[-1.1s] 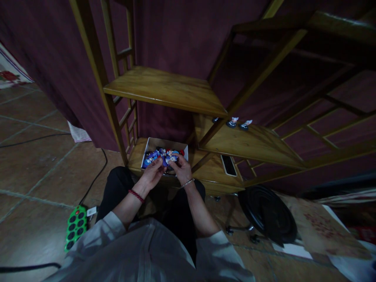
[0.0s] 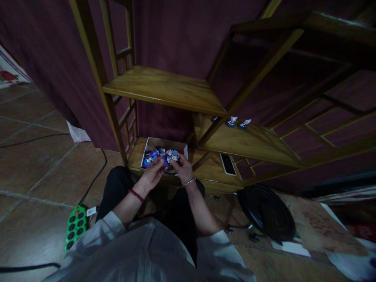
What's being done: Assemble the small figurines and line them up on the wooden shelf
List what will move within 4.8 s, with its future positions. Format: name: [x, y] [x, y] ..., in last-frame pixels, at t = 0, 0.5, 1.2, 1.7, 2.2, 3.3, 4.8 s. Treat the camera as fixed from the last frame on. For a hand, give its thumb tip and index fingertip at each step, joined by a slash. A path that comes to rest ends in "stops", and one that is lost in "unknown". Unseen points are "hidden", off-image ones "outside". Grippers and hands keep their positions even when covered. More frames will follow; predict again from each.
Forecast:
right hand: [170, 160]/[172, 155] [171, 161]/[172, 155] [169, 163]/[169, 156] [167, 163]/[165, 156] [167, 163]/[163, 157] [167, 162]/[164, 154] [168, 160]/[167, 154]

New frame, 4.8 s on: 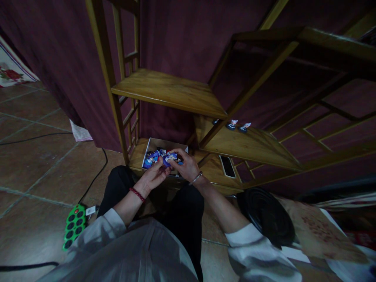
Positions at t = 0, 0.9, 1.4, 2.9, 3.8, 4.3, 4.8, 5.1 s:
small figurine on purple base: [170, 158] [172, 157] [172, 157] [176, 155] [182, 156] [199, 160] [224, 154] [231, 147]
left hand: [164, 157]/[168, 158] [167, 159]/[166, 154] [166, 159]/[166, 155] [170, 156]/[171, 153] [177, 157]/[177, 156] [196, 162]/[196, 160] [222, 160]/[222, 152] [232, 159]/[231, 148]
right hand: [170, 160]/[170, 154] [170, 158]/[171, 153] [170, 158]/[170, 152] [175, 158]/[174, 148] [182, 159]/[182, 152] [199, 163]/[197, 156] [223, 158]/[222, 150] [231, 150]/[230, 143]

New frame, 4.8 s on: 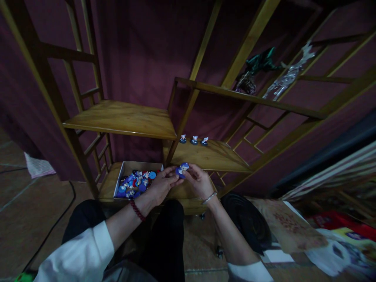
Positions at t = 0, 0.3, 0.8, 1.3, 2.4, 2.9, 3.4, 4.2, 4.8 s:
small figurine on purple base: [183, 169] [189, 162] [188, 148] [186, 143] stops
left hand: [180, 176]/[179, 168] [189, 173]/[188, 162] [189, 164]/[191, 152] [190, 159]/[187, 148] [188, 156]/[186, 149] [189, 156]/[185, 149] stops
right hand: [183, 173]/[183, 166] [189, 164]/[189, 158] [187, 150]/[188, 147] [186, 145]/[185, 142] [184, 148]/[184, 143] [184, 147]/[184, 143] [182, 145]/[184, 143] [186, 146]/[184, 144] [188, 148]/[184, 145]

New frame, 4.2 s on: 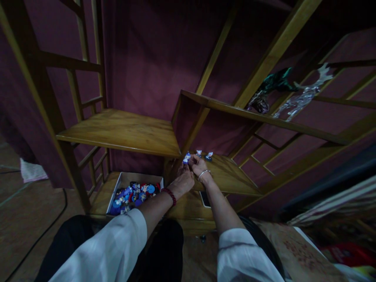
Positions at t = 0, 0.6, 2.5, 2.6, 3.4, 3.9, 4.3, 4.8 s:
left hand: [192, 174]/[187, 164] [192, 174]/[186, 163] [192, 174]/[190, 166] [192, 174]/[189, 166] [192, 178]/[194, 168] [191, 198]/[196, 189] [181, 211]/[189, 199] [154, 221]/[159, 208]
right hand: [188, 161]/[187, 158] [191, 163]/[186, 159] [190, 163]/[186, 160] [190, 163]/[186, 160] [195, 167]/[192, 161] [195, 179]/[193, 173] [185, 194]/[182, 187] [155, 204]/[148, 199]

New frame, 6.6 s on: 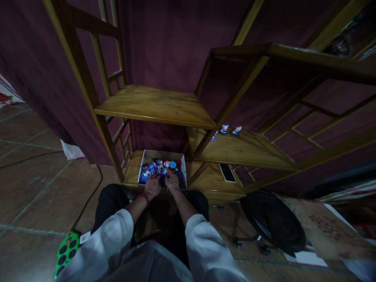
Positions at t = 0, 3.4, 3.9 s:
right hand: [168, 177]/[165, 170] [170, 173]/[168, 171] [172, 176]/[173, 172]

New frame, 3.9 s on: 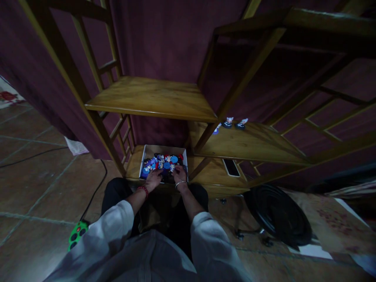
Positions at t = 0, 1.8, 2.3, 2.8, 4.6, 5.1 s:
small white and purple figurine: [172, 168] [166, 167] [159, 167] [150, 168] stops
right hand: [173, 170]/[174, 167] [166, 169]/[166, 164] [161, 172]/[161, 165] [163, 173]/[162, 168] [167, 168]/[169, 165] [173, 167]/[171, 165]

